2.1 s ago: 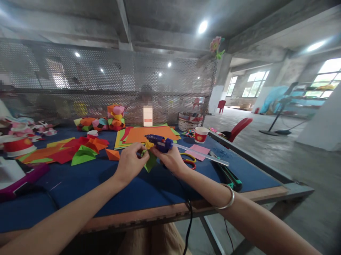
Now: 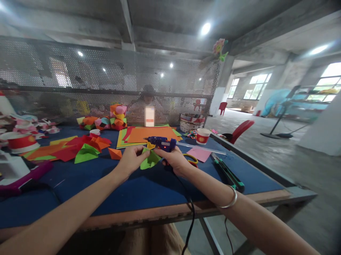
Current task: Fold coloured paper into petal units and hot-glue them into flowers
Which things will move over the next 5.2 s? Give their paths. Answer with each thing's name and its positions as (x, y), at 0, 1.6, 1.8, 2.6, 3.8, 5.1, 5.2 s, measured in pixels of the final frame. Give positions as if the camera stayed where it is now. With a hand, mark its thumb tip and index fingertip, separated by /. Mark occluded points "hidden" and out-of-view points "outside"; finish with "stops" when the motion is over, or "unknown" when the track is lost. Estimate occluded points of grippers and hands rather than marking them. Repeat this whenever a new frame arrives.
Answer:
green folded paper petal: (150, 159) (149, 163) (151, 163) (147, 154) (151, 159) (139, 149) (139, 149)
left hand: (154, 152)/(151, 155) (149, 154)/(150, 156) (149, 154)/(149, 158) (145, 147)/(143, 148) (159, 156)/(151, 157) (144, 147)/(141, 149) (145, 148)/(141, 148)

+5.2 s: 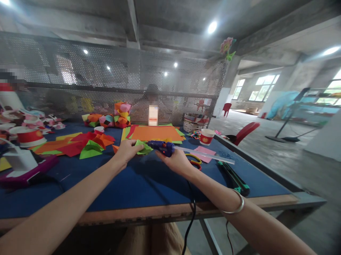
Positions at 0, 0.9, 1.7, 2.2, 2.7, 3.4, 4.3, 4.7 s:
green folded paper petal: (143, 147) (144, 149) (145, 149) (143, 148) (147, 152) (152, 158) stops

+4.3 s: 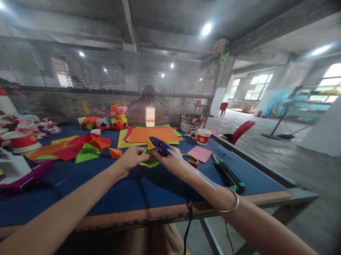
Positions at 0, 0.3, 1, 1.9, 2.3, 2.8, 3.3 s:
green folded paper petal: (150, 159) (150, 159) (146, 156) (144, 153) (143, 151) (147, 152) (150, 157)
left hand: (157, 158)/(154, 159) (158, 158)/(154, 159) (156, 157)/(148, 155) (153, 150)/(148, 150) (150, 148)/(145, 149) (151, 148)/(143, 147) (155, 157)/(151, 151)
right hand: (153, 152)/(156, 155) (152, 152)/(155, 155) (153, 146)/(152, 144) (152, 147)/(156, 152) (151, 147)/(155, 151) (148, 151)/(153, 152) (153, 154)/(156, 153)

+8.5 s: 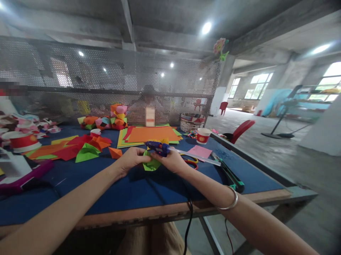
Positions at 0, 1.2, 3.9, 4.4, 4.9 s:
blue hot glue gun: (161, 149) (158, 152) (158, 156) stops
green folded paper petal: (151, 161) (142, 162) hidden hidden (140, 158)
left hand: (154, 162)/(153, 161) (145, 160)/(145, 161) unknown
right hand: (151, 154)/(149, 149) (150, 158)/(155, 163) (146, 122)/(155, 117) (151, 121)/(155, 121) (157, 120)/(159, 119)

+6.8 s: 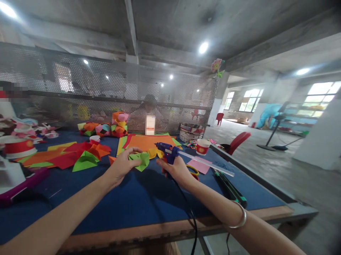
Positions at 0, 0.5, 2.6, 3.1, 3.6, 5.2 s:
blue hot glue gun: (169, 152) hidden (158, 158) hidden hidden hidden
green folded paper petal: (140, 161) (144, 158) (132, 157) (134, 159) stops
left hand: (146, 161)/(143, 153) (144, 155)/(141, 155) (136, 154)/(131, 157) (138, 156)/(133, 158) stops

